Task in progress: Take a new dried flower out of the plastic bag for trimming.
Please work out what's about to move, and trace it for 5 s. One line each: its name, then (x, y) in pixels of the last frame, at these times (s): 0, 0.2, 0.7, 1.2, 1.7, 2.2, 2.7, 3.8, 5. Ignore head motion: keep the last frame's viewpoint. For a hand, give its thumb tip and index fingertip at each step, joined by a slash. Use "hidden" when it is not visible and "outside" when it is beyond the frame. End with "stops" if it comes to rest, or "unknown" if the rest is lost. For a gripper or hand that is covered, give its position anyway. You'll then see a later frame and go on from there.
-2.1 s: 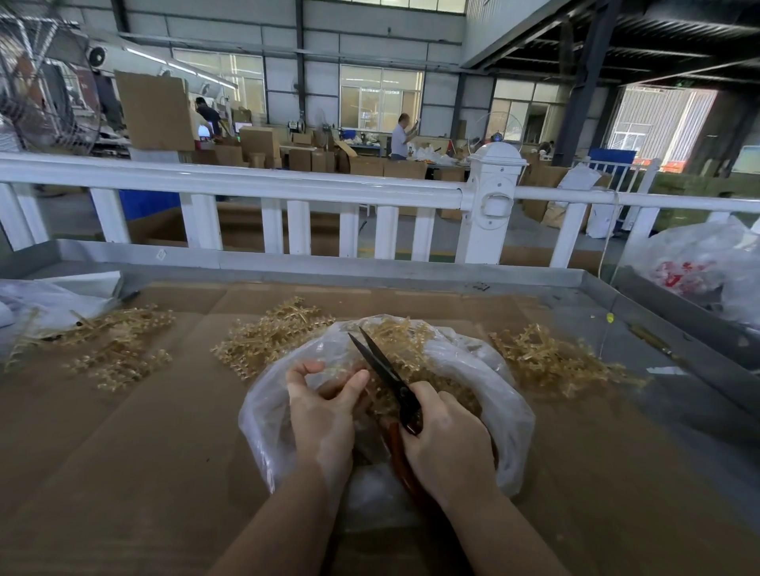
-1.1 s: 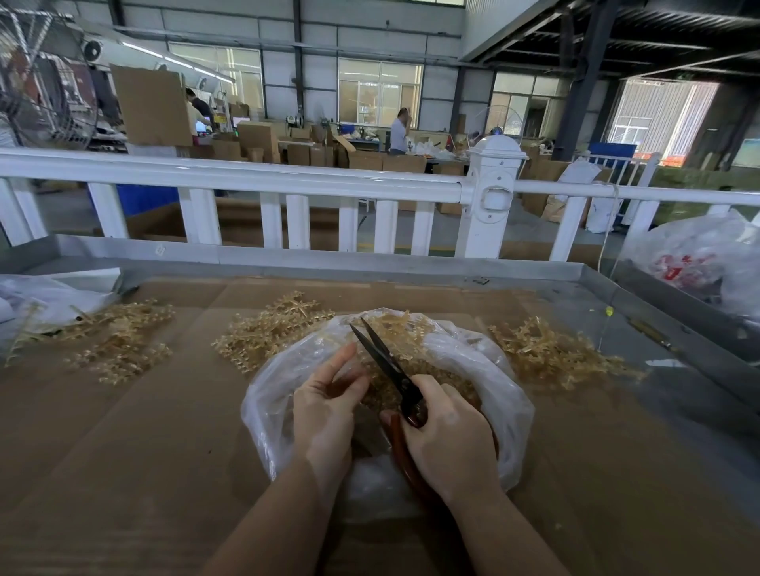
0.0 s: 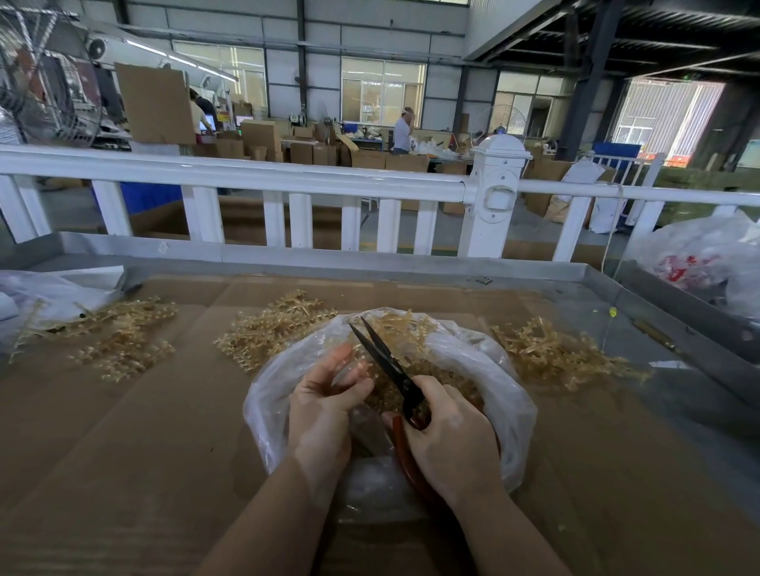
golden dried flower sprig: (373, 371) (373, 371) (372, 368) (373, 368) (374, 367) (375, 363) (378, 362) (382, 358) (386, 361)
left hand: (373, 391)/(355, 344) (373, 390)/(357, 339) (359, 380)/(355, 345) (371, 389)/(355, 345) (369, 379)/(351, 345) (357, 373)/(339, 340) (363, 378)/(355, 347) (349, 364)/(339, 357) (364, 371)/(347, 347)
right hand: (383, 412)/(403, 381) (384, 414)/(404, 383) (383, 412)/(405, 379) (386, 413)/(405, 382) (385, 415)/(405, 383) (372, 423)/(395, 390) (375, 417)/(391, 387) (378, 422)/(399, 397) (377, 412)/(396, 386)

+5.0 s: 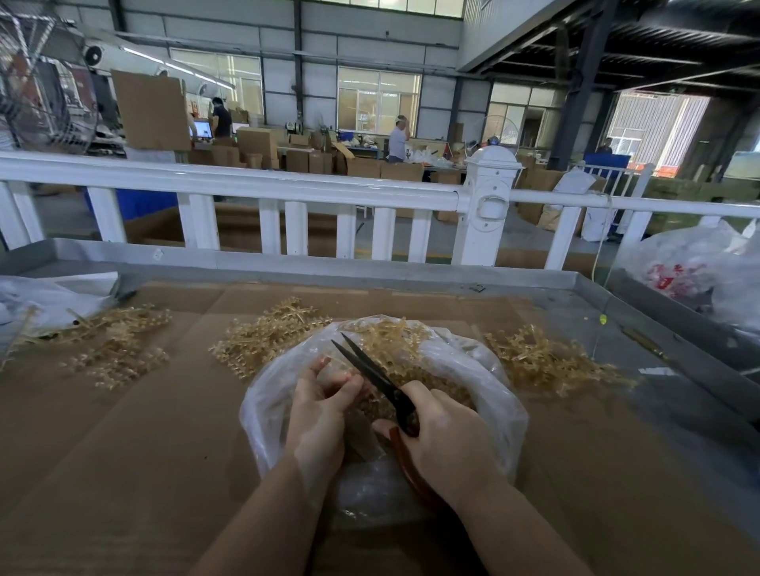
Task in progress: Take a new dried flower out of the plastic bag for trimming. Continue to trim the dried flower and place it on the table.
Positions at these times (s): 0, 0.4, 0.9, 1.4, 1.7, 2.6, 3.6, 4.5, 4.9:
black scissors with red handles: (400, 401) (397, 404) (396, 405) (396, 406) (393, 408) (398, 404) (398, 403) (419, 385) (427, 381)
golden dried flower sprig: (380, 368) (377, 360) (379, 366) (379, 361) (378, 362) (392, 366) (391, 367) (369, 353) (391, 276)
left hand: (358, 378)/(342, 355) (347, 365)/(361, 366) (344, 374)/(350, 363) (343, 373)/(348, 365) (338, 376)/(345, 367) (353, 379)/(359, 375) (364, 383)/(361, 386) (350, 333)/(355, 332) (359, 285)/(358, 278)
right hand: (371, 418)/(390, 393) (368, 423)/(391, 398) (371, 424)/(394, 399) (367, 422)/(391, 396) (365, 426)/(387, 394) (372, 422)/(395, 393) (369, 415)/(390, 382) (395, 394)/(414, 378) (400, 390)/(423, 379)

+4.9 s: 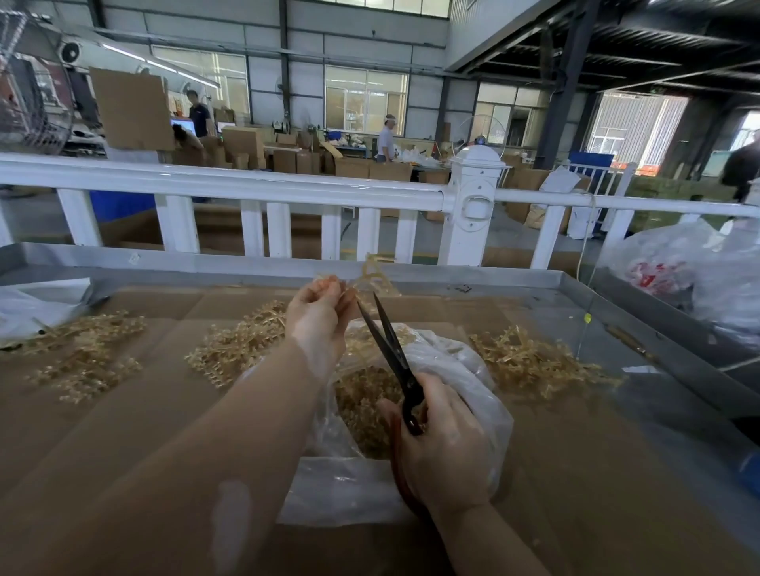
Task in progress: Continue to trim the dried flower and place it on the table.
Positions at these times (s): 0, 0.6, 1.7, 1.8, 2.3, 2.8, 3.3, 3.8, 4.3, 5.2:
black scissors with red handles: (410, 387) (397, 396) (398, 395) (398, 394) (400, 392) (400, 392) (400, 392) (409, 383) (406, 340) (418, 356)
golden dried flower sprig: (373, 279) (323, 331) hidden hidden hidden hidden hidden hidden hidden hidden
golden dried flower sprig: hidden hidden hidden hidden (277, 318) (368, 356) (363, 362) (346, 363) (360, 378) (357, 367)
left hand: (340, 288)/(338, 282) (302, 311)/(312, 327) (283, 368)/(257, 330) (291, 353)/(250, 317) (260, 291)/(262, 296) (345, 375)/(345, 347) (334, 365)/(323, 364) (356, 379)/(348, 366) (370, 395)/(373, 395) (384, 394)/(369, 372)
right hand: (383, 397)/(406, 385) (388, 423)/(400, 394) (385, 420)/(397, 394) (386, 419)/(397, 393) (386, 420)/(401, 389) (389, 420)/(402, 386) (389, 418)/(402, 388) (394, 390)/(400, 368) (389, 347)/(389, 332) (383, 358)/(399, 335)

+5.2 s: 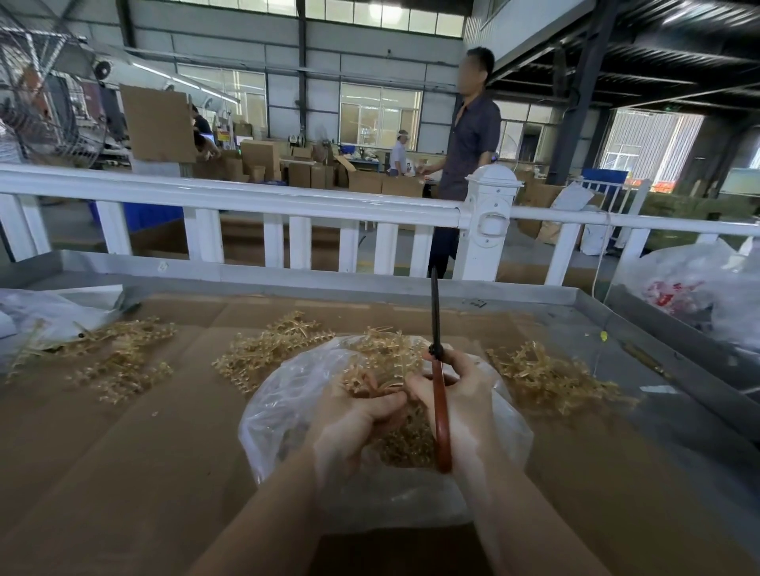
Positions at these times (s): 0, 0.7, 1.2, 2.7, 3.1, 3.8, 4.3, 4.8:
black scissors with red handles: (438, 368) (426, 401) (420, 405) (405, 418) (405, 415) (404, 418) (399, 413) (399, 410)
golden dried flower sprig: (379, 378) (363, 388) (355, 369) (341, 375) (342, 373) stops
left hand: (405, 404)/(390, 382) (380, 394)/(366, 386) (367, 371)/(361, 370) (350, 382)/(335, 371) (355, 385)/(342, 373) (357, 383)/(344, 375) (362, 385)/(347, 377) (365, 392)/(364, 376)
right hand: (405, 370)/(421, 348) (406, 416)/(421, 378) (399, 423)/(414, 391) (378, 436)/(397, 403) (380, 429)/(394, 406) (373, 429)/(393, 410) (370, 421)/(390, 406) (370, 416)/(390, 403)

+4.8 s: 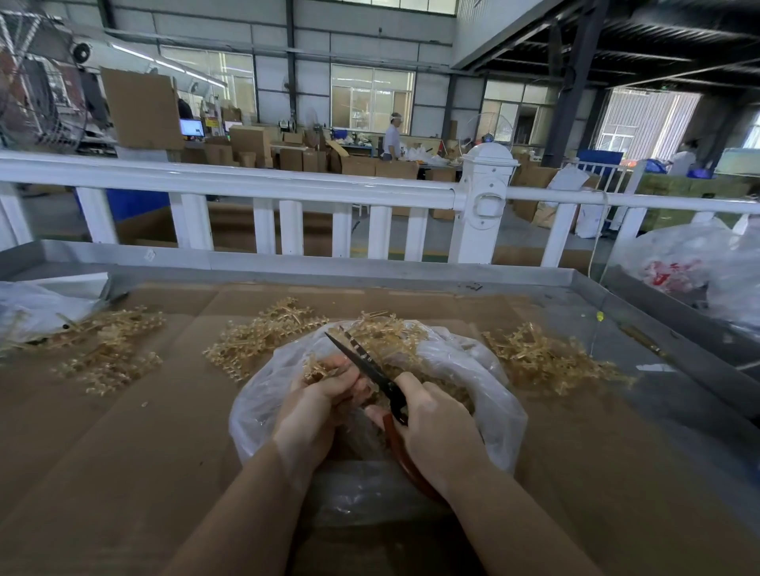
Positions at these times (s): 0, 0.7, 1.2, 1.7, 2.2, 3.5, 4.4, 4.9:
golden dried flower sprig: (342, 360) (344, 366) (342, 370) (342, 371) (343, 372) (347, 377) stops
right hand: (365, 401)/(386, 388) (371, 407)/(389, 385) (367, 406)/(387, 388) (367, 405)/(386, 386) (366, 405)/(386, 389) (367, 405)/(387, 389) (366, 409)/(385, 391) (367, 417)/(386, 398)

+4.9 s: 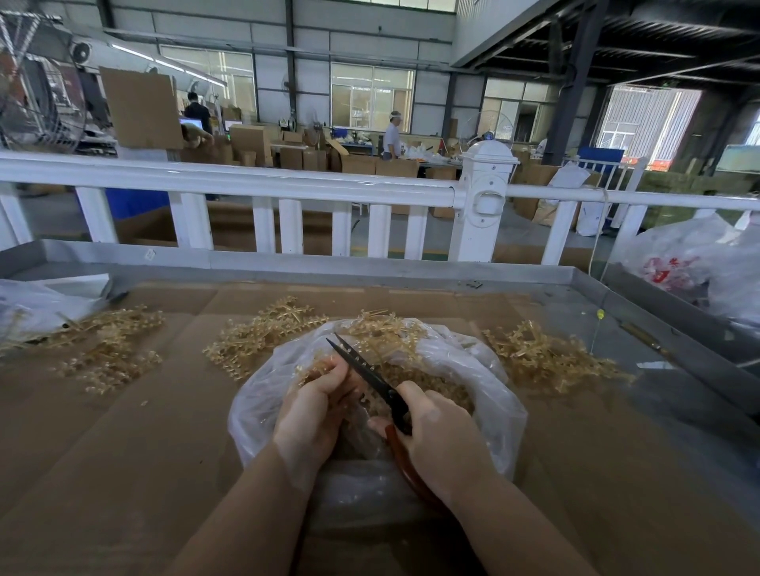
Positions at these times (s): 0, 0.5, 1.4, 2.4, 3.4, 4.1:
black scissors with red handles: (395, 401) (397, 400) (399, 399) (396, 397) (408, 379) (413, 388)
golden dried flower sprig: (346, 376) (349, 379) (355, 380) (353, 381) (371, 371) (363, 363)
left hand: (351, 366)/(361, 360) (352, 376)/(362, 367) (357, 369)/(363, 365) (355, 369)/(364, 365) (369, 361)/(385, 371) (354, 381)/(346, 373)
right hand: (367, 415)/(386, 396) (367, 414)/(387, 398) (369, 410)/(389, 393) (363, 410)/(386, 393) (391, 386)/(392, 366) (399, 407)/(410, 365)

